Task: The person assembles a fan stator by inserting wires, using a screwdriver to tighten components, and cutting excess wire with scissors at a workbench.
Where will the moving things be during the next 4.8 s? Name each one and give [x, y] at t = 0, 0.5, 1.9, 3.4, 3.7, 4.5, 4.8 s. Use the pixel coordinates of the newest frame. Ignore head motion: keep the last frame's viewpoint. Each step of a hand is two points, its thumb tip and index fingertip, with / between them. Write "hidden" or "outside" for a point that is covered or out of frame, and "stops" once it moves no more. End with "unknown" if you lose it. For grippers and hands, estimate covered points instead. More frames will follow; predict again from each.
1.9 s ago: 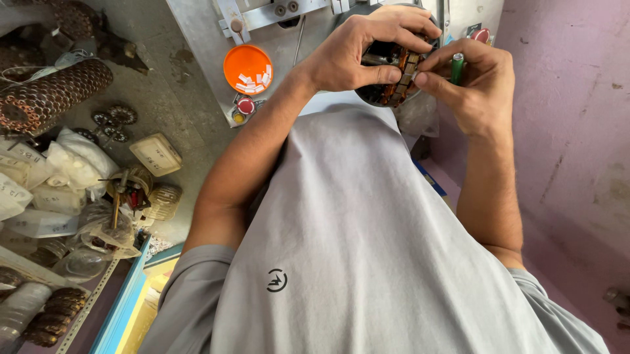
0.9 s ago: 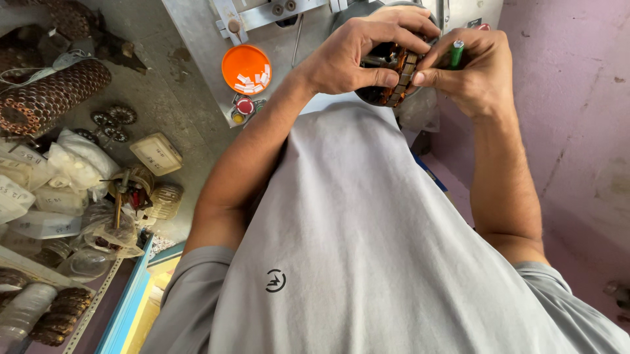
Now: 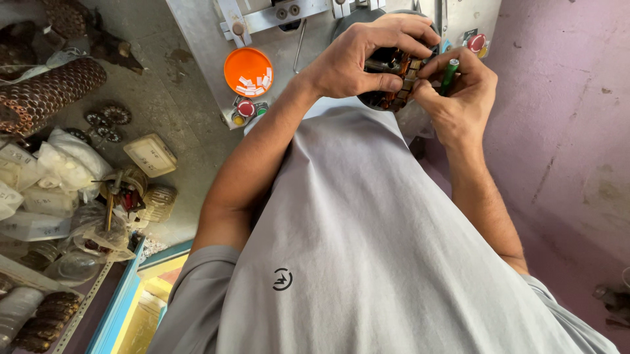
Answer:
green-handled screwdriver: [448, 79] [457, 62] [456, 58] [445, 67] [444, 70] [483, 71] [472, 81]
copper-wound fan stator: [402, 77] [402, 79] [406, 81] [410, 75] [410, 78] [407, 67] [416, 68]
left hand: [396, 96]/[425, 59] [402, 95]/[424, 56] [402, 99]/[428, 59] [390, 84]/[417, 57] [400, 96]/[422, 63] [403, 108]/[428, 12] [410, 98]/[431, 21]
right hand: [419, 80]/[428, 73] [415, 73]/[426, 68] [417, 75]/[430, 71] [413, 81]/[424, 73] [412, 80]/[425, 74] [486, 70]/[512, 55] [455, 78]/[513, 70]

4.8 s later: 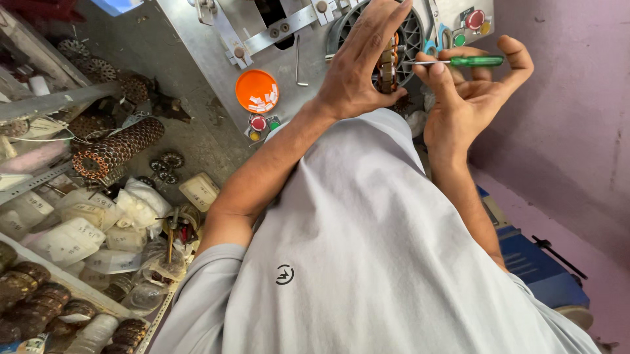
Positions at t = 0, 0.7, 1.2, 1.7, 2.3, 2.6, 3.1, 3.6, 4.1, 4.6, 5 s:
green-handled screwdriver: [459, 61] [422, 99] [423, 80] [460, 53] [438, 72] [506, 200] [352, 274] [368, 176] [378, 116] [379, 126] [380, 119]
copper-wound fan stator: [390, 61] [392, 66] [387, 65] [397, 68] [393, 73] [380, 53] stops
small white insulation piece: hidden hidden hidden hidden hidden hidden hidden [291, 105] [338, 113] [339, 119] [347, 112]
left hand: [403, 89]/[401, 10] [383, 68]/[397, 41] [382, 69]/[394, 43] [393, 61]/[408, 42] [393, 68]/[402, 35] [268, 91]/[258, 77] [256, 98]/[246, 91] [296, 108]/[285, 105] [327, 117]/[323, 106] [334, 122]/[327, 122] [342, 112]/[338, 110]
right hand: [440, 61]/[501, 42] [410, 88]/[437, 114] [408, 71]/[435, 87] [431, 48]/[491, 31] [422, 69]/[450, 64] [471, 165]/[474, 145] [352, 282]/[291, 301] [351, 122]/[318, 116] [346, 113]/[349, 106] [349, 111]/[347, 112] [359, 108]/[358, 102]

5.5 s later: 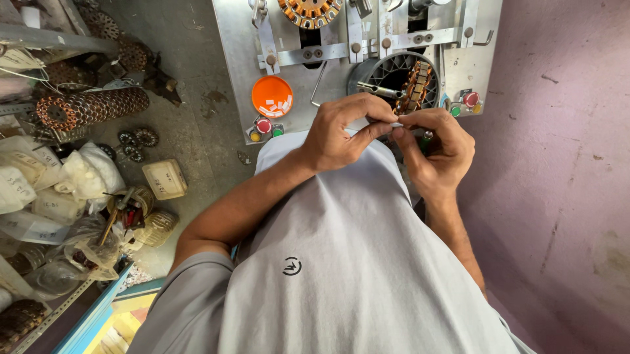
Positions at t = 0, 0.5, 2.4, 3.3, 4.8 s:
green-handled screwdriver: [427, 138] [453, 132] [453, 128] [446, 128] [469, 106]
copper-wound fan stator: [416, 88] [416, 88] [416, 88] [426, 90] [434, 96]
small white insulation piece: [397, 125] [429, 103] [433, 103] [437, 94] hidden
left hand: [389, 127]/[390, 118] [352, 74]/[341, 28] unknown
right hand: [395, 127]/[408, 121] [429, 105]/[439, 102] [433, 105]/[443, 103] [436, 101]/[442, 99] [432, 97]/[450, 93]

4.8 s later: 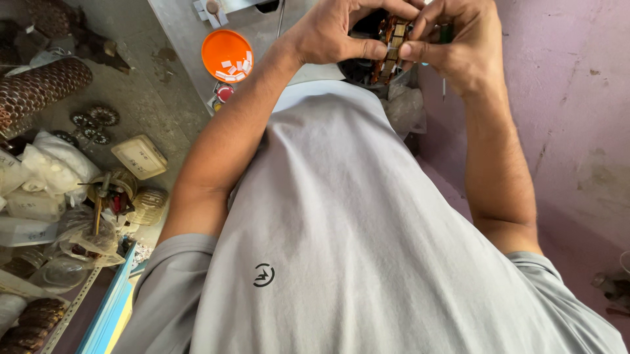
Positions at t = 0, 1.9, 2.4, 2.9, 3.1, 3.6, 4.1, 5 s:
green-handled screwdriver: [445, 44] [454, 43] [468, 43] [484, 43] [536, 35] [481, 21] [400, 77] [401, 81]
copper-wound fan stator: [394, 45] hidden hidden [401, 46] [381, 25] stops
small white insulation piece: hidden hidden hidden hidden hidden hidden [316, 58] [370, 84]
right hand: [400, 43]/[420, 34] [445, 31]/[477, 28] unknown

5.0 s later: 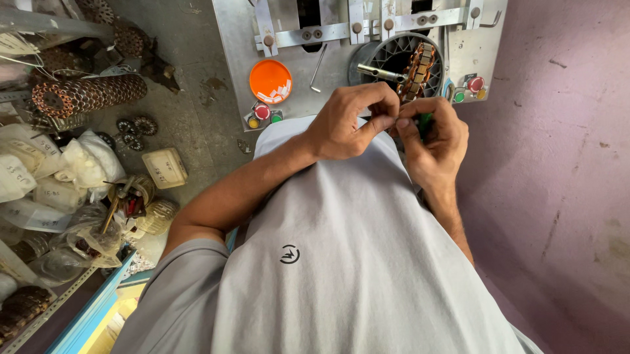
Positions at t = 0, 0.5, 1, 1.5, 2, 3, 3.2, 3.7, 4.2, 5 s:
green-handled screwdriver: [424, 123] [438, 129] [467, 110] [481, 99] [496, 87] [486, 86] [484, 89] [479, 87] [484, 75] [476, 90]
copper-wound fan stator: [417, 75] [417, 75] [431, 72] [443, 70] [448, 66] [440, 69] [441, 68] [442, 66] [435, 64] [436, 65]
small white insulation piece: [397, 120] [414, 113] [447, 76] [448, 74] [457, 69] [452, 71] [451, 71] [445, 71] [441, 76] [443, 82]
left hand: [393, 120]/[392, 112] [412, 111]/[412, 102] unknown
right hand: [402, 117]/[407, 113] [412, 112]/[423, 110] [448, 77]/[458, 79] [448, 82]/[453, 78] [461, 70]/[471, 64] [454, 66]/[465, 63] [457, 70]/[465, 63] [454, 75]/[461, 66] [445, 75]/[457, 74] [449, 83]/[459, 75]

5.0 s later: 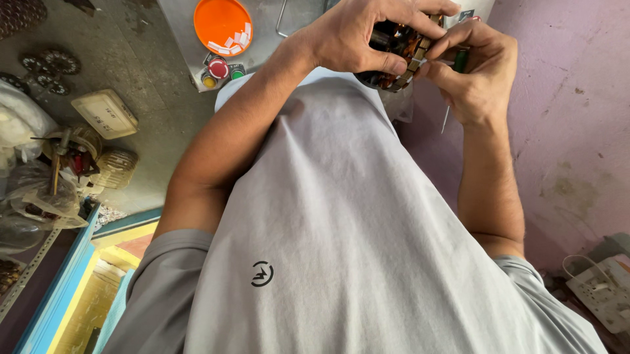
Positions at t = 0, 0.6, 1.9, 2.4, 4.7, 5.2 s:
green-handled screwdriver: [458, 71] [451, 66] [448, 65] [450, 65] [518, 46] hidden
left hand: [397, 74]/[441, 34] [395, 81]/[435, 19] [401, 80]/[439, 12] [399, 82]/[438, 12] unknown
right hand: [428, 63]/[439, 54] [420, 55]/[435, 49] [424, 47]/[437, 45] [417, 50]/[435, 49] [470, 25]/[550, 24] [469, 4]/outside

